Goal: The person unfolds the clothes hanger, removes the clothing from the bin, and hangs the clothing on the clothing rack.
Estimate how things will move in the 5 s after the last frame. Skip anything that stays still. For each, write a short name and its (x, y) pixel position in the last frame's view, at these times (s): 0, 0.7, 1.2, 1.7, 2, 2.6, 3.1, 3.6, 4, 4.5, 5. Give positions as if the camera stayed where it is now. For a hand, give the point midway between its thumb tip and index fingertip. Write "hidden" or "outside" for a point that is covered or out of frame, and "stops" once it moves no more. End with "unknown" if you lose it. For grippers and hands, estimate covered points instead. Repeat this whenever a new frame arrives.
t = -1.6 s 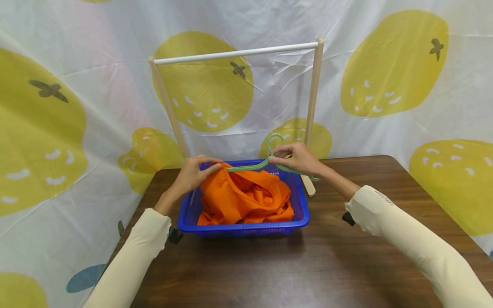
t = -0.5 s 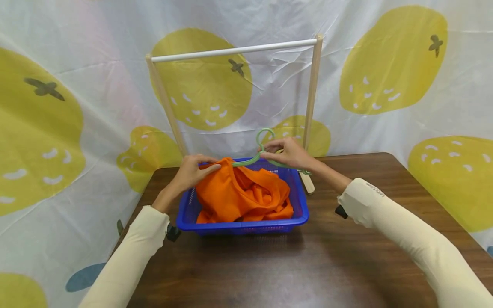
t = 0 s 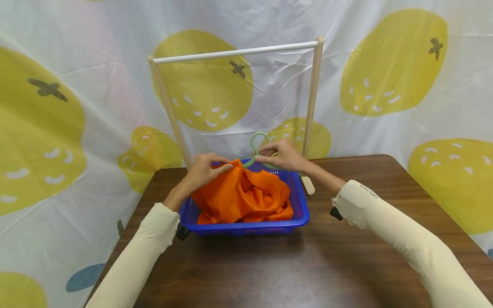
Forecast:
green folding clothes hanger: (257, 157) (257, 152) (253, 154) (251, 154) (248, 154) (243, 156) (241, 155) (232, 152) (227, 149) (219, 149) (218, 153)
left hand: (236, 165) (220, 166) (234, 165) (242, 160) (246, 161) (247, 159) (244, 160) (237, 156) (232, 153) (226, 153) (223, 156)
right hand: (258, 158) (259, 155) (253, 156) (252, 155) (250, 155) (249, 161) (252, 158) (267, 172) (272, 181) (276, 173) (293, 159)

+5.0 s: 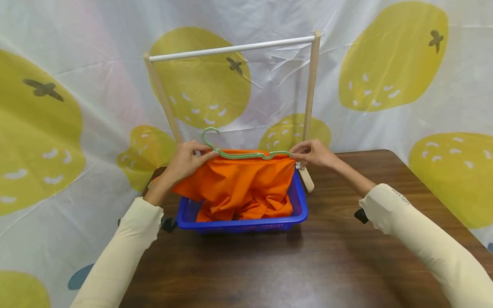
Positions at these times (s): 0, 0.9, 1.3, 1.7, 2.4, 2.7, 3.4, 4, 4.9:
green folding clothes hanger: (216, 151) (212, 149) (214, 150) (220, 149) (216, 148) (220, 149) (219, 146) (229, 144) (230, 143)
left hand: (221, 154) (217, 152) (219, 153) (224, 152) (222, 152) (225, 152) (226, 149) (234, 147) (235, 146)
right hand: (291, 156) (292, 149) (283, 154) (268, 156) (266, 152) (260, 155) (255, 149) (243, 150) (244, 150)

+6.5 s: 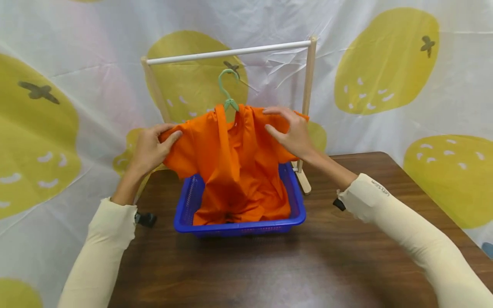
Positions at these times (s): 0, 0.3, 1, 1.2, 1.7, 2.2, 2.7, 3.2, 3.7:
orange shirt: (238, 161) (238, 149) (240, 147) (240, 147) (238, 148) stops
green folding clothes hanger: (230, 102) (224, 78) (232, 76) stops
left hand: (188, 132) (185, 115) (195, 109) (195, 112) (187, 141) (194, 172) (196, 188) stops
right hand: (266, 121) (272, 129) (274, 144) (271, 148) (266, 161) (261, 188) (248, 200) (239, 206) (249, 207)

